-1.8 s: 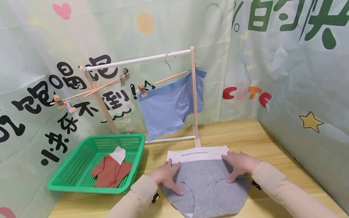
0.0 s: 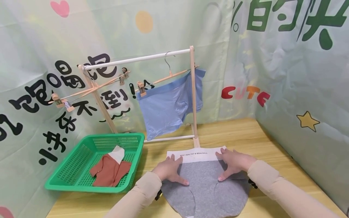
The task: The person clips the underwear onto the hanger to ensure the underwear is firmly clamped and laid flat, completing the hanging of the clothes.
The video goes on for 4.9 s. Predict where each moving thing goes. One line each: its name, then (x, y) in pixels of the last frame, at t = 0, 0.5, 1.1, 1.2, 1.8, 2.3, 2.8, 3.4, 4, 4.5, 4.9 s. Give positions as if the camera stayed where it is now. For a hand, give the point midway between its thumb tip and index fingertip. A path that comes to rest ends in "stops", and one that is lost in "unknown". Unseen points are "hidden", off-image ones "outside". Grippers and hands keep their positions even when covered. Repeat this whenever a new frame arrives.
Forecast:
left hand: (188, 172) (185, 180) (185, 180) (186, 177) (124, 115) (85, 103) (84, 102) (84, 101) (81, 102) stops
right hand: (222, 167) (229, 176) (229, 175) (229, 173) (216, 160) (209, 157) (210, 156) (211, 157) (211, 158) stops

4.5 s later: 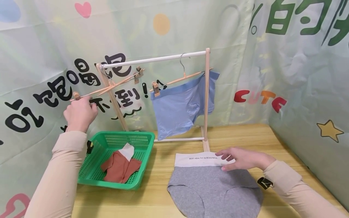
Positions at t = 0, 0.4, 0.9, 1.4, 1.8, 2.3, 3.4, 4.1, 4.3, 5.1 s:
wooden clip hanger: (111, 88) (115, 86) (118, 86) (122, 86) (125, 86) (126, 85) (127, 81) (139, 81) (146, 84) (179, 105)
left hand: (94, 102) (95, 101) (99, 101) (108, 93) (110, 92) (111, 91) (108, 89) (118, 90) (125, 93) (159, 111)
right hand: (222, 164) (222, 164) (223, 165) (224, 165) (226, 165) (226, 165) (227, 165) (228, 165) (228, 165) (232, 167)

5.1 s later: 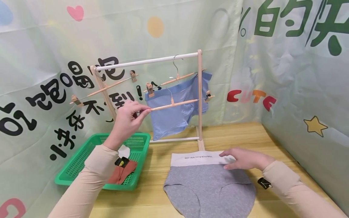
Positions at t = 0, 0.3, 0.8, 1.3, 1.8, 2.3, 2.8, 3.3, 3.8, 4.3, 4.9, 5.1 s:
wooden clip hanger: (172, 105) (185, 115) (199, 133) (203, 148) (201, 151) (201, 152) stops
left hand: (153, 111) (167, 120) (183, 137) (189, 151) (188, 154) (189, 154) (188, 155) (179, 151) (174, 167) (174, 174) (174, 162) (173, 162)
right hand: (225, 164) (226, 168) (226, 173) (220, 182) (220, 185) (222, 188) (221, 185) (212, 171) (181, 154) (177, 152) stops

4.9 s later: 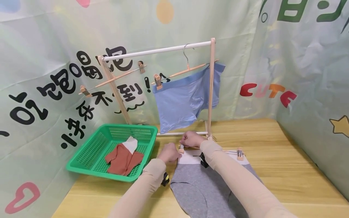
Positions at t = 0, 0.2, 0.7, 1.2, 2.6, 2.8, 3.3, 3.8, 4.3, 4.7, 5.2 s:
left hand: (181, 157) (180, 157) (181, 158) (181, 155) (182, 152) (181, 152) (180, 152) (179, 151) (205, 150) (229, 149) (243, 148)
right hand: (185, 145) (185, 145) (186, 144) (187, 140) (185, 142) (185, 143) (185, 145) (187, 143) (207, 140) (234, 140) (252, 154)

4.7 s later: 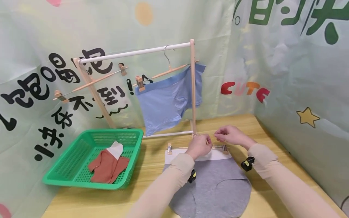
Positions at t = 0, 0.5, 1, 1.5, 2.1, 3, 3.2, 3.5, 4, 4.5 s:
left hand: (214, 146) (227, 143) (227, 145) (226, 140) (223, 135) (221, 133) stops
right hand: (218, 137) (235, 149) (234, 155) (233, 154) (228, 150) (229, 147) (229, 146) stops

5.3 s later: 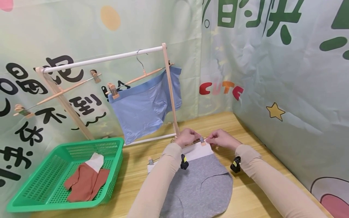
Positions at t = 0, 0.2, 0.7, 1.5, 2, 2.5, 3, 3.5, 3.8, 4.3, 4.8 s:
gray underwear with white waistband: (188, 178) (188, 178) (189, 181) (187, 183) (187, 183) (188, 183) (188, 183) (188, 181) (188, 180) (176, 174) (157, 162)
wooden clip hanger: (177, 150) (177, 150) (180, 151) (180, 150) (179, 150) (180, 149) (179, 149) (180, 149) (179, 147) (167, 139) (149, 130)
left hand: (203, 137) (203, 138) (181, 145) (162, 161) (160, 158) (160, 157) (161, 155) (163, 154) (162, 152) (151, 145) (131, 139)
right hand: (210, 143) (210, 144) (211, 146) (208, 155) (204, 167) (204, 168) (203, 164) (193, 134) (185, 117) (177, 98) (175, 92)

